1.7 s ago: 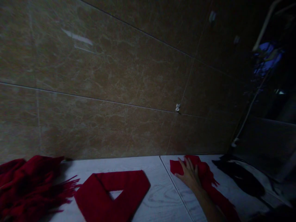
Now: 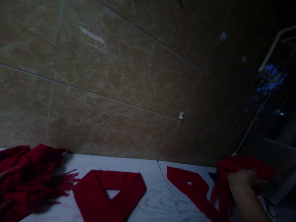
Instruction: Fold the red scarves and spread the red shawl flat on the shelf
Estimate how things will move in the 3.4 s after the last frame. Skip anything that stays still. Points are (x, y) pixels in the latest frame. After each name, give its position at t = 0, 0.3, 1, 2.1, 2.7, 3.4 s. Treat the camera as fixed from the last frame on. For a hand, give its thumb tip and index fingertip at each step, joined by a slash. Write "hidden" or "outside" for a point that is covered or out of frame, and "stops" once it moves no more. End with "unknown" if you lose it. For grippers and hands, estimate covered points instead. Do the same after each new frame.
crumpled red fringed scarf: hidden hidden (163, 131) (33, 158) (40, 157) (39, 157)

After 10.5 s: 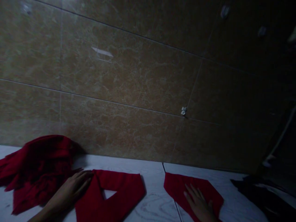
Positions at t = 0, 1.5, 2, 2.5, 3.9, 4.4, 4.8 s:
red scarf folded in a loop: (192, 194) (198, 199) (160, 206) (117, 200) (111, 198) (118, 192) (110, 197)
left hand: (91, 180)/(94, 176) (171, 194)/(167, 190) (116, 166)/(117, 165) (73, 156)/(82, 157) (89, 169)/(88, 175) (77, 157)/(84, 158) (90, 168)/(87, 176)

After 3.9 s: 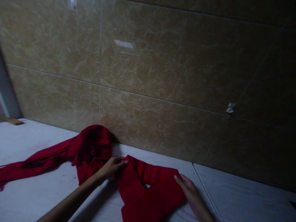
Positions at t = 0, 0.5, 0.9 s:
red scarf folded in a loop: (149, 191) (164, 192) (148, 190)
left hand: (130, 161)/(127, 165) (131, 154)/(131, 154) (130, 160)/(125, 166)
right hand: (175, 175)/(171, 176) (198, 173)/(192, 166) (173, 173)/(171, 176)

